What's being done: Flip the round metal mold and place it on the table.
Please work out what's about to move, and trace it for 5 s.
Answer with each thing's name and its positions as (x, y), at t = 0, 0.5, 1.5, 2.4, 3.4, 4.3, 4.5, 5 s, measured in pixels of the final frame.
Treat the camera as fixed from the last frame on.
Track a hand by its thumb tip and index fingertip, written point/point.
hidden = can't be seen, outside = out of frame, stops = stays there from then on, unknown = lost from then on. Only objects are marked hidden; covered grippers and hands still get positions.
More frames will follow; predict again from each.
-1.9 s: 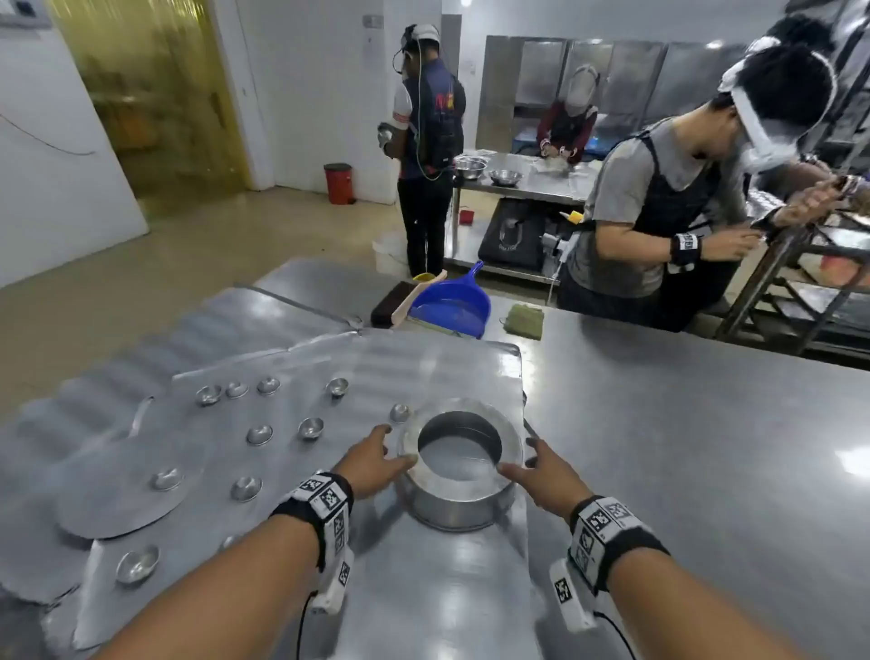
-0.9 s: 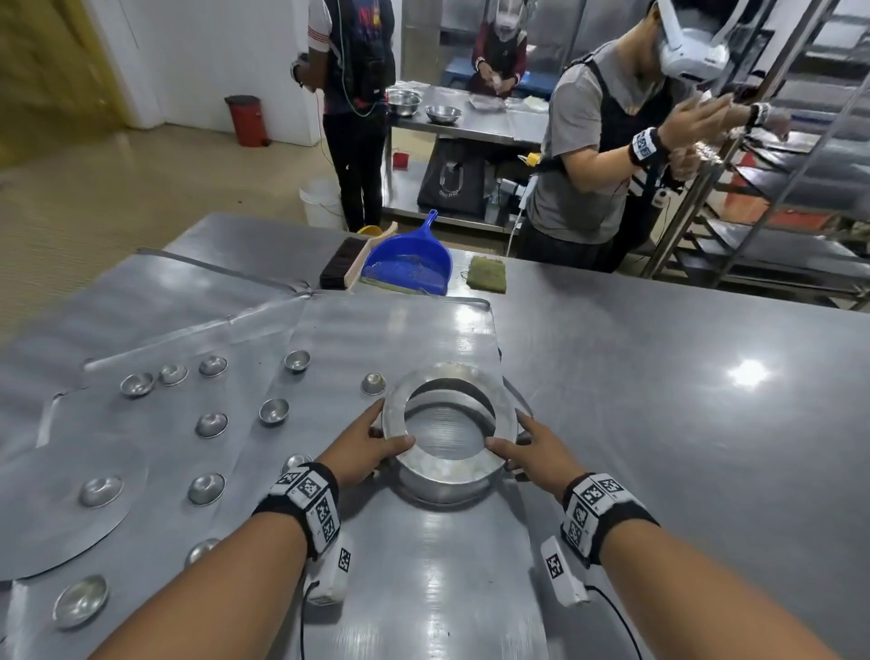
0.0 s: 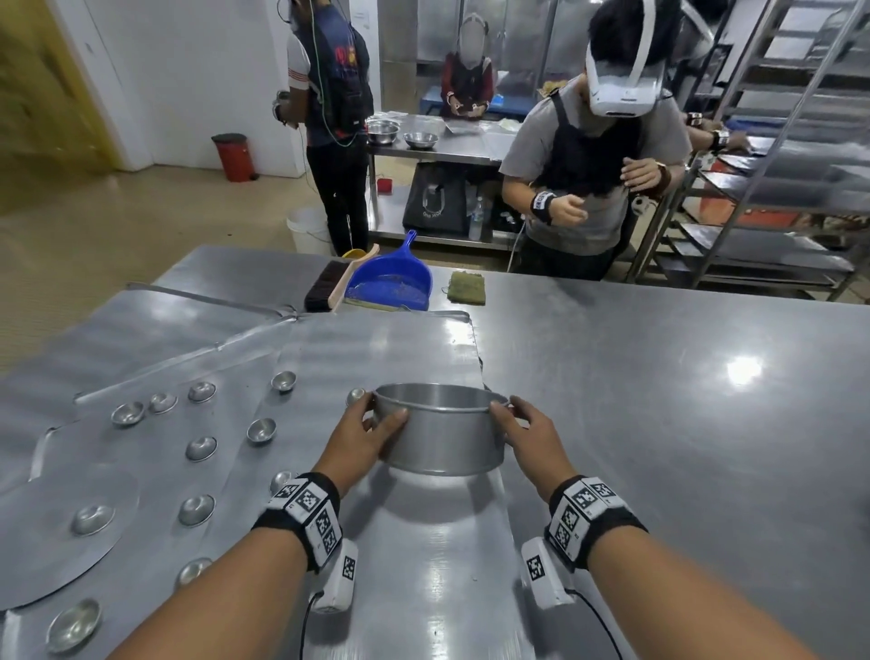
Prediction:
round metal mold ring: (440, 429) (431, 447) (434, 447) (428, 457) stops
small metal cup: (92, 518) (92, 518) (92, 518) (92, 518) (92, 518) (128, 490) (147, 488) hidden
left hand: (402, 408)/(395, 396) (398, 448)/(381, 428) (383, 447)/(376, 430) (195, 623)/(192, 636) outside outside outside outside
right hand: (493, 403)/(496, 402) (472, 453)/(483, 430) (484, 444)/(494, 424) (279, 556)/(289, 555) (73, 537)/(97, 508) (126, 497)/(130, 483) (144, 486)/(150, 483) (94, 507)/(131, 479)

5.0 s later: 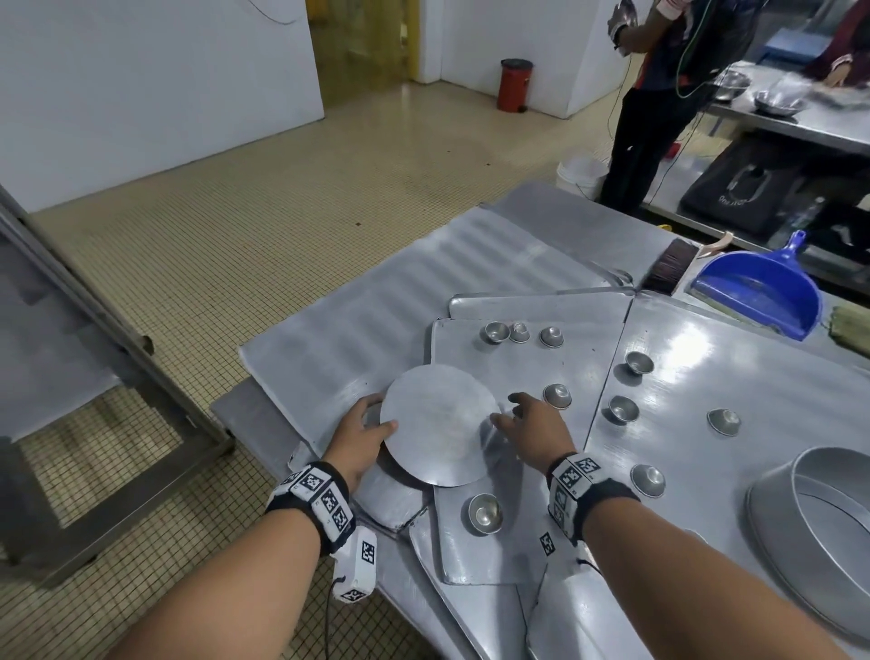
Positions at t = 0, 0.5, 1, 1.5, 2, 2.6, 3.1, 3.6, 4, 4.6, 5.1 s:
round metal mold ring: (821, 536) (821, 536) (821, 536) (821, 536) (821, 536) (821, 536) (821, 536) (821, 536) (821, 536) (835, 538) (869, 589)
flat round metal disc: (443, 425) (439, 402) (441, 394) (470, 407) (604, 448) outside outside outside (850, 531) (845, 549) outside
left hand: (394, 422)/(388, 396) (389, 396)/(375, 399) (361, 404)/(374, 399) (415, 411)/(407, 382) (554, 439)/(538, 399) (862, 521)/(848, 474) outside (852, 488)/(841, 454) (823, 490)/(803, 461) (809, 509)/(799, 464) (830, 582)/(838, 530)
right hand: (494, 414)/(509, 399) (491, 399)/(503, 399) (529, 401)/(510, 397) (533, 417)/(540, 391) (698, 481)/(710, 443) outside outside outside outside outside outside

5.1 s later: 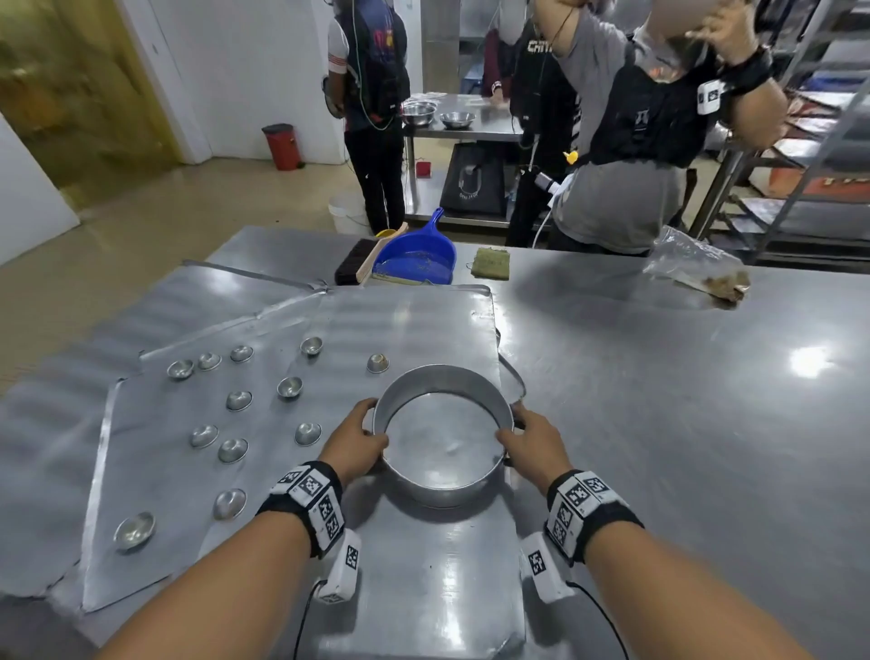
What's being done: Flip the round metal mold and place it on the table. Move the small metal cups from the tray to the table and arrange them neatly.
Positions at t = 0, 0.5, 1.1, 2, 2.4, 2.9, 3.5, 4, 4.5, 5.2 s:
round metal mold ring: (443, 434) (466, 424) (563, 429) (631, 449) (620, 424) (612, 412) stops
flat round metal disc: (443, 438) (466, 432) (562, 438) (622, 456) (612, 432) (605, 419) stops
left hand: (386, 442)/(387, 404) (408, 436)/(400, 390) (501, 413)/(503, 372) (580, 437)/(571, 409) (578, 413)/(562, 391) (575, 402)/(556, 380) (581, 404)/(556, 398) (468, 439)/(462, 441) (309, 501)/(300, 479) (294, 532)/(295, 502)
right hand: (501, 432)/(493, 414) (529, 425)/(520, 391) (630, 448)/(644, 425) (706, 453)/(706, 437) (692, 420)/(687, 407) (685, 404)/(682, 397) (687, 396)/(693, 388) (544, 407)/(543, 401) (365, 471)/(372, 461) (318, 490)/(325, 441)

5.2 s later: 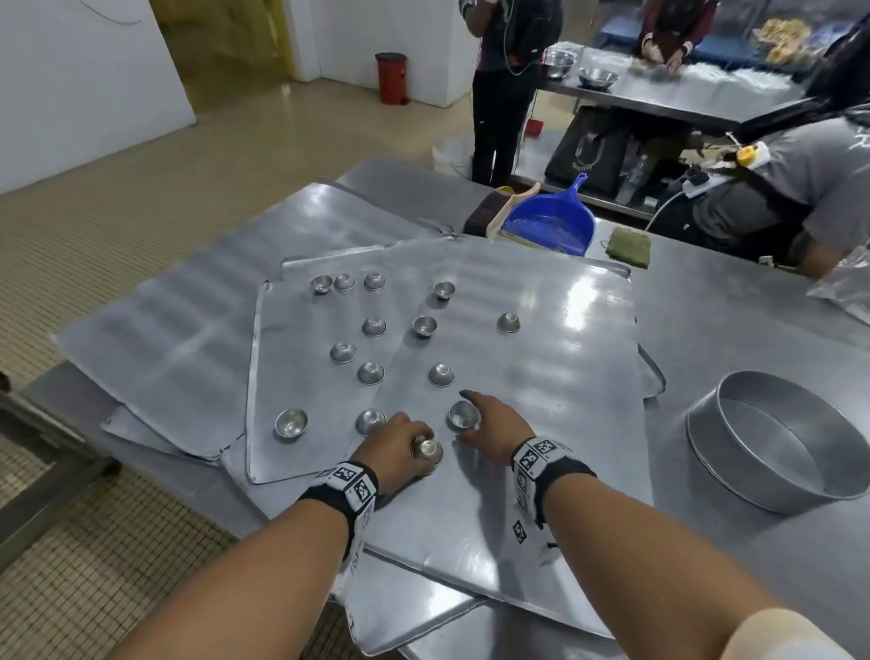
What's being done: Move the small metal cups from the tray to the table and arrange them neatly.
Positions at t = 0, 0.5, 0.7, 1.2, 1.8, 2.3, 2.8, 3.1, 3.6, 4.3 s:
small metal cup: (426, 448) (420, 440) (422, 435) (419, 431) (438, 437) (572, 448) (725, 510) (748, 526) (747, 514) (747, 507)
small metal cup: (464, 415) (467, 419) (469, 427) (469, 432) (485, 444) (629, 460) (778, 549) (793, 561) (777, 532) (779, 525)
left hand: (432, 468)/(432, 440) (430, 453)/(425, 427) (434, 446)/(430, 422) (427, 448)/(420, 415) (448, 454)/(437, 427) (592, 476)/(578, 442) (750, 543)/(736, 504) (766, 550)/(762, 520) (771, 537)/(749, 504) (767, 528)/(750, 499)
right hand: (457, 436)/(463, 390) (458, 430)/(463, 403) (454, 440)/(464, 413) (460, 448)/(466, 421) (478, 460)/(481, 436) (620, 475)/(628, 442) (772, 562)/(784, 533) (788, 578)/(793, 540) (781, 548)/(789, 528) (782, 542)/(789, 518)

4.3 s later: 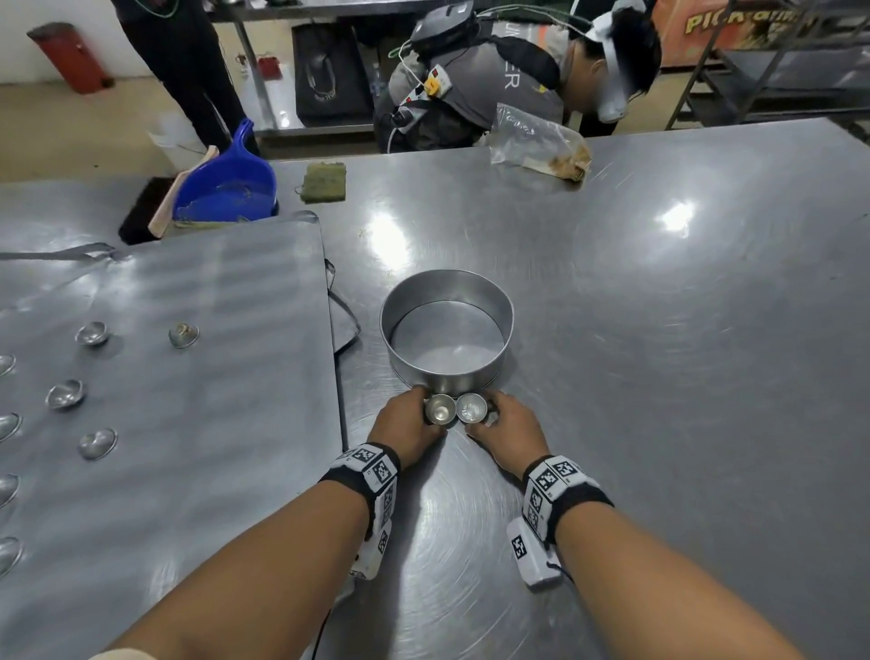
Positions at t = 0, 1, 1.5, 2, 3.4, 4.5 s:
small metal cup: (5, 554) (5, 554) (5, 554) (8, 553) outside (33, 559)
small metal cup: (96, 442) (96, 442) (96, 442) (96, 445) (81, 509) (117, 520)
left hand: (445, 424)/(433, 402) (209, 464)/(198, 461) outside outside outside (36, 590)/(4, 566)
right hand: (465, 426)/(471, 400) (241, 432)/(255, 413) (56, 507)/(76, 481) (73, 477)/(75, 433) (51, 541)/(47, 516) (81, 559)/(101, 518)

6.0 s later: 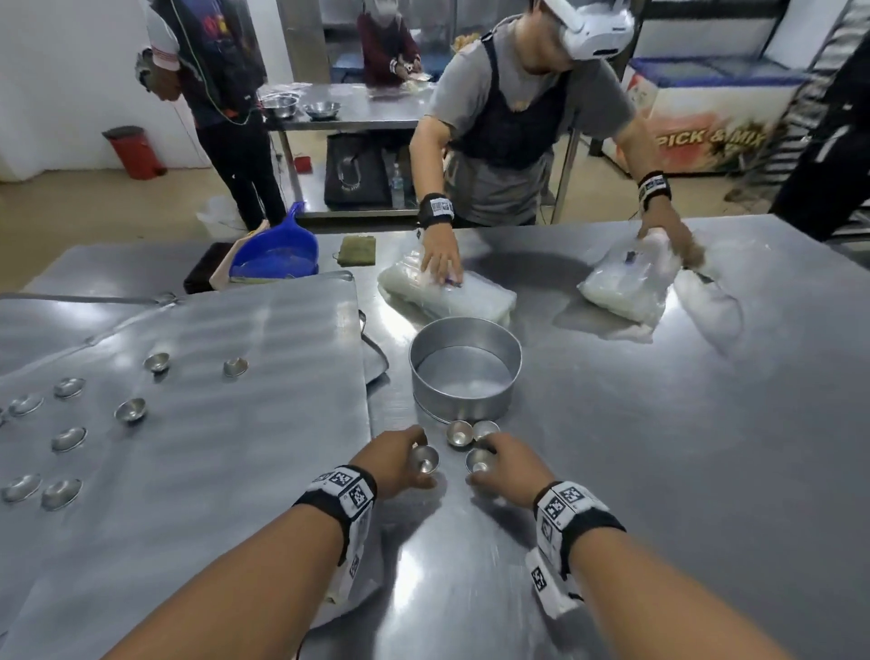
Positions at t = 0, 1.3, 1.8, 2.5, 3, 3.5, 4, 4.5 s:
small metal cup: (424, 459) (470, 453) (470, 451) (449, 466) (432, 477) hidden hidden hidden
small metal cup: (480, 460) (500, 454) (497, 453) (466, 472) (466, 472) hidden hidden hidden
left hand: (437, 482)/(425, 450) (475, 477)/(460, 444) (475, 474)/(461, 443) (418, 458)/(398, 444) (178, 525)/(164, 532) outside outside outside
right hand: (467, 478)/(473, 446) (489, 477)/(496, 449) (490, 476)/(496, 450) (434, 431)/(442, 424) (189, 501)/(213, 492) (19, 548)/(44, 534) (30, 520)/(47, 481) (50, 510)/(60, 498)

